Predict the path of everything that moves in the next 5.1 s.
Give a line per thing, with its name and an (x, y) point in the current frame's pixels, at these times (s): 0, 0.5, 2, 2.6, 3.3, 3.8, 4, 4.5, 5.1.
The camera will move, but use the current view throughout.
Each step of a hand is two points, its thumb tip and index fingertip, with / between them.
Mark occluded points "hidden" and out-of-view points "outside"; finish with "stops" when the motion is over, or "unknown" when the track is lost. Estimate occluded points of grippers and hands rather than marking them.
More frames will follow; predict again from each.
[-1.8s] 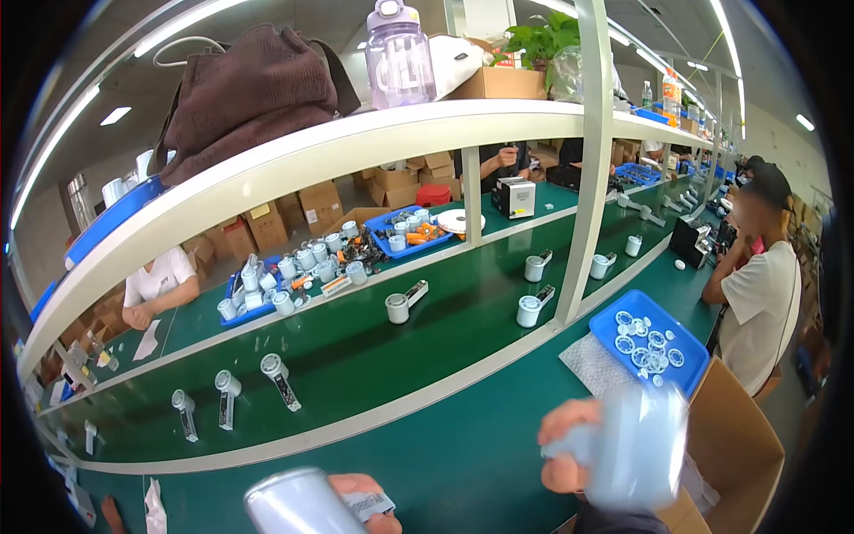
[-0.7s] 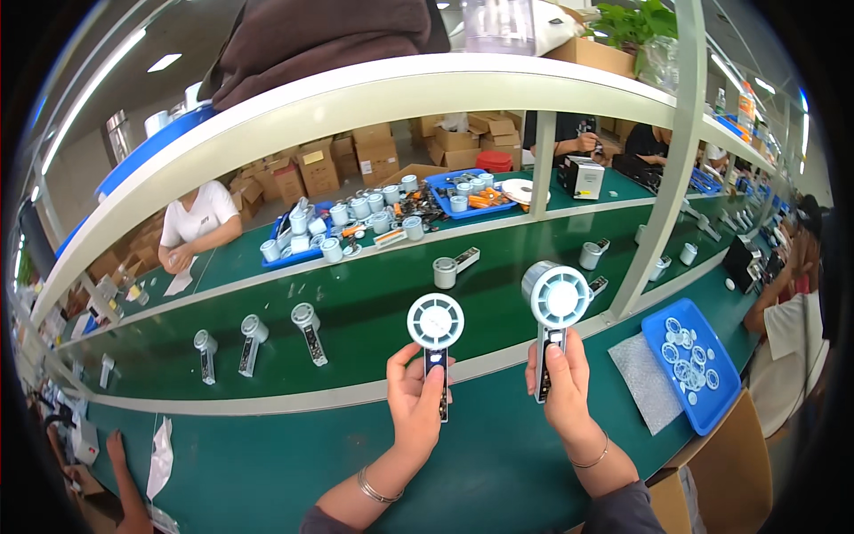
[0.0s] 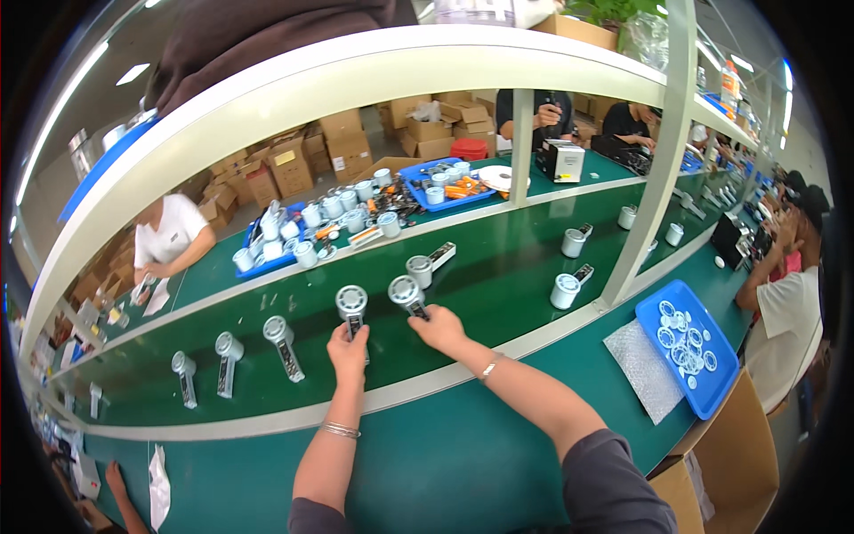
light blue handheld fan: (352, 311) (341, 310) (321, 328) stops
light blue handheld fan: (410, 298) (382, 316) stops
light blue handheld fan: (427, 267) (448, 250) (451, 376) (476, 368) (469, 370) (458, 369) stops
light blue handheld fan: (570, 287) (570, 287) (539, 293) (491, 354) (497, 358) (506, 359) stops
left hand: (365, 328)/(356, 323) (349, 318)/(330, 299) (412, 398)/(424, 401) (436, 385)/(445, 379) (442, 392)/(446, 386) (456, 394)/(457, 391) (453, 395)/(457, 384) (450, 393)/(454, 384) (446, 396)/(451, 384)
right hand: (412, 319)/(425, 321) (415, 290)/(406, 261) (559, 308)/(561, 298) (491, 376)/(489, 374) (498, 382)/(495, 378) (508, 381)/(504, 374) stops

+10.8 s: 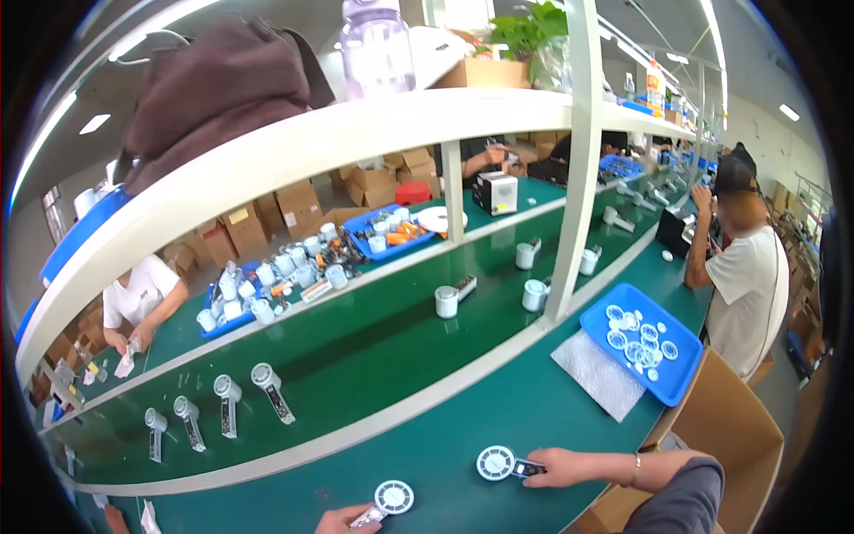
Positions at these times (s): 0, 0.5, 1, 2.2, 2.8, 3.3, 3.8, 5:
light blue handheld fan: (387, 502) (374, 480) outside outside (314, 462) (346, 401) (325, 376) (282, 385)
light blue handheld fan: (504, 465) (618, 422) (697, 506) (607, 432) (624, 410) (465, 339) (381, 342) (338, 346)
light blue handheld fan: (451, 298) (451, 298) (451, 298) (451, 298) (451, 298) (451, 298) (451, 298) (426, 314)
left hand: (376, 531)/(372, 510) (375, 516)/(358, 491) (300, 519)/(260, 501) outside/(270, 530) (326, 483)/(314, 482) (356, 433)/(339, 413) (328, 399)/(323, 387) (334, 382)/(313, 364)
right hand: (522, 485)/(524, 470) (561, 465)/(560, 433) (611, 470)/(624, 426) (579, 451)/(589, 407) (526, 420)/(539, 394) (474, 374)/(467, 376) (394, 367)/(397, 375) (426, 316)/(408, 300)

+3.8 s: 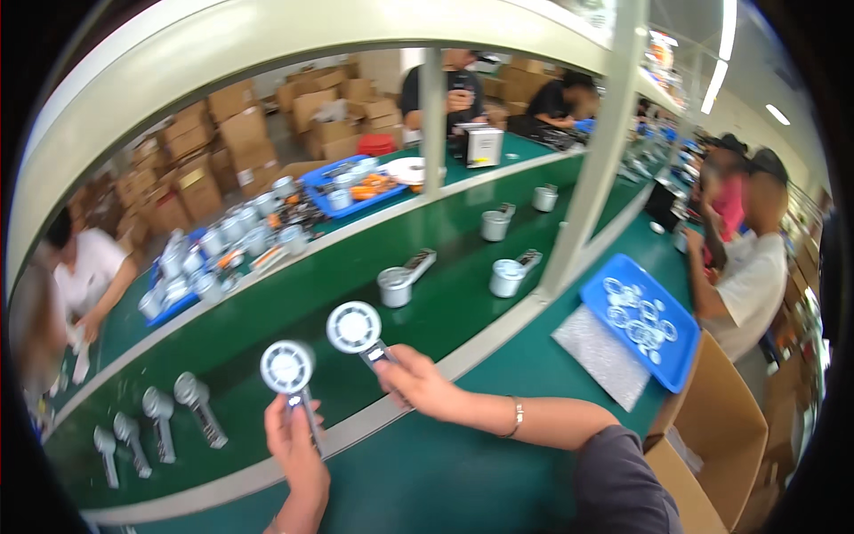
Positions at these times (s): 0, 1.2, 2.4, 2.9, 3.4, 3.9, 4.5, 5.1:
light blue handheld fan: (291, 379) (232, 395) stops
light blue handheld fan: (362, 336) (302, 338) stops
light blue handheld fan: (402, 282) (413, 276) (382, 416) (381, 414) (375, 412) (380, 417) (374, 418) (369, 422)
light blue handheld fan: (511, 274) hidden (485, 280) (446, 348) (420, 370) (416, 375) (418, 376) (424, 378)
left hand: (298, 409)/(290, 392) (302, 382)/(274, 363) (392, 437)/(388, 426) (379, 435)/(395, 449) (375, 434)/(387, 437) (381, 439)/(386, 430) (376, 439)/(381, 435) (372, 446)/(376, 445)
right hand: (379, 365)/(382, 372) (405, 284)/(383, 265) (505, 274)/(498, 264) (461, 369)/(468, 375) (434, 390)/(430, 398) (433, 397)/(428, 395) (435, 399)/(430, 398) (439, 405)/(433, 399)

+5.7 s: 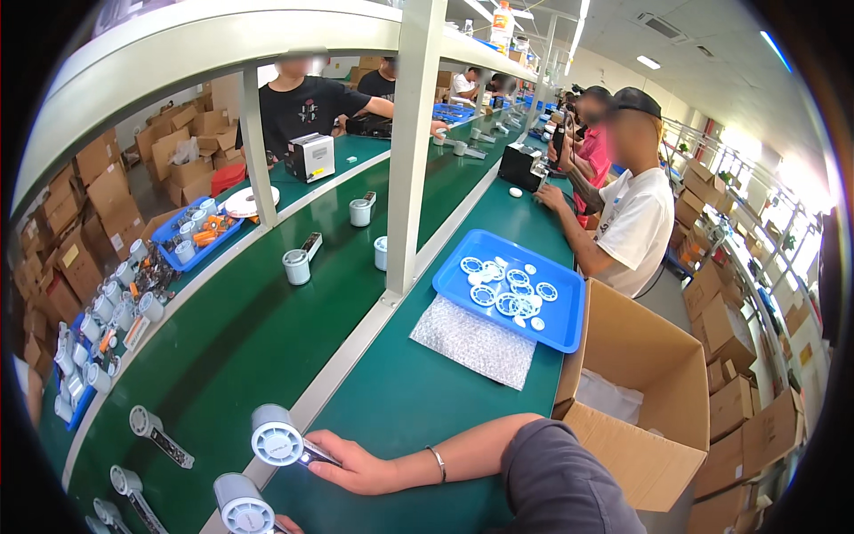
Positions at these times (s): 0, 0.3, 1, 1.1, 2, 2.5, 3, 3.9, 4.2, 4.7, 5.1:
light blue handheld fan: (247, 511) (247, 512) (258, 492) (255, 488) (253, 487) (253, 486) (258, 485) stops
light blue handheld fan: (284, 441) (287, 442) (319, 427) (316, 425) stops
left hand: (280, 531)/(275, 519) (278, 528)/(270, 517) (282, 515)/(273, 495) (279, 511)/(274, 494) (276, 506)/(273, 494) (276, 505)/(275, 493) (280, 504)/(276, 492) (279, 499)/(278, 488) stops
right hand: (314, 466)/(303, 444) (316, 468)/(305, 444) (340, 453)/(323, 433) (337, 449)/(323, 434) (334, 445)/(324, 433) (335, 446)/(324, 433) (337, 443)/(326, 431) (334, 439)/(328, 429) stops

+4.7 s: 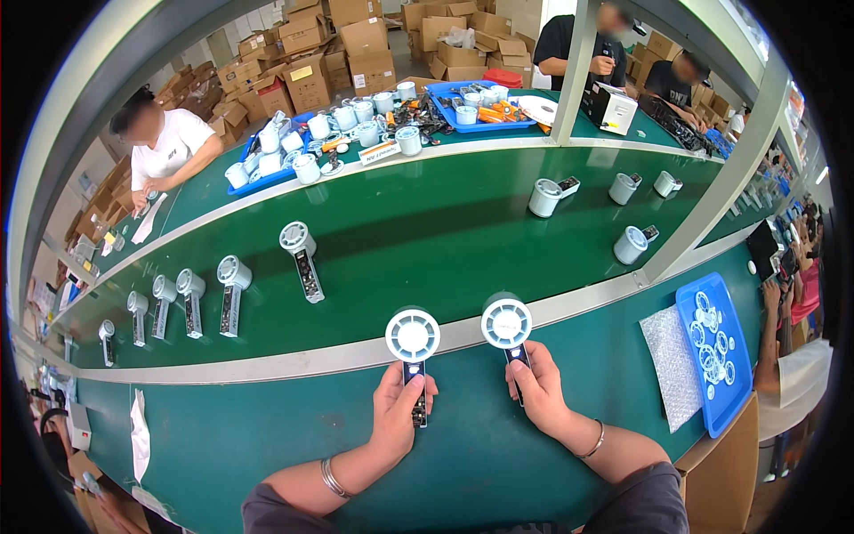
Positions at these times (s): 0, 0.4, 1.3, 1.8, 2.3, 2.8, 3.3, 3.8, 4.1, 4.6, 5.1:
light blue handheld fan: (412, 350) (415, 348) (429, 353) (448, 437) (437, 427) (416, 403) (246, 455) (240, 489) (283, 482) (393, 262) (377, 248)
light blue handheld fan: (508, 335) (510, 333) (508, 327) (539, 428) (552, 400) (568, 380) (712, 400) (741, 456) (714, 509) (528, 257) (458, 227)
left hand: (419, 378)/(422, 367) (423, 376)/(426, 365) (423, 389)/(423, 376) (398, 473)/(413, 446) (399, 457)/(404, 426) (376, 447)/(381, 417) (355, 475)/(339, 459) (327, 497)/(295, 468) (373, 470)/(362, 451) (396, 305)/(394, 279) (379, 272)/(374, 267)
right hand: (517, 362)/(514, 350) (518, 362)/(514, 349) (507, 376)/(514, 361) (558, 456)/(560, 431) (568, 430)/(577, 413) (575, 443)/(584, 423) (614, 460)/(635, 431) (662, 484)/(698, 433) (644, 462)/(682, 413) (539, 292)/(527, 306) (460, 254)/(467, 270)

